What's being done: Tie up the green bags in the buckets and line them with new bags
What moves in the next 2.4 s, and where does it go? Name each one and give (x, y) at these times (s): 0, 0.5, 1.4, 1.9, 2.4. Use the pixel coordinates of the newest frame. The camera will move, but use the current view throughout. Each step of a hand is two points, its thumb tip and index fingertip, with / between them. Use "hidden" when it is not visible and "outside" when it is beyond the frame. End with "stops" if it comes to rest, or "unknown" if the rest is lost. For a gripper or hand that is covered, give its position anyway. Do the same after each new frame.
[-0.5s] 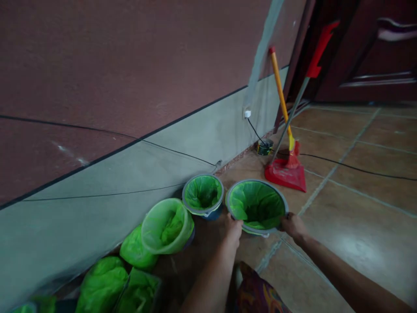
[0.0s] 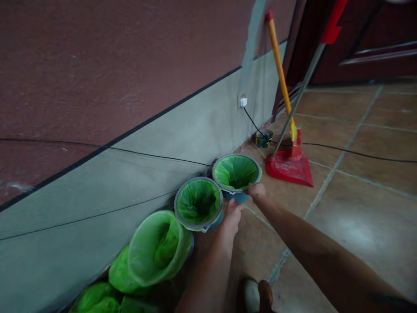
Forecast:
large blue bucket with green liner: (247, 193) (235, 177) stops
small blue bucket with green liner: (199, 204) (199, 204) (198, 209) (191, 213) (191, 213)
pale green bucket with green liner: (159, 248) (159, 248) (149, 255) (143, 259) (144, 258)
left hand: (245, 205)/(239, 198) (233, 226)/(230, 221) unknown

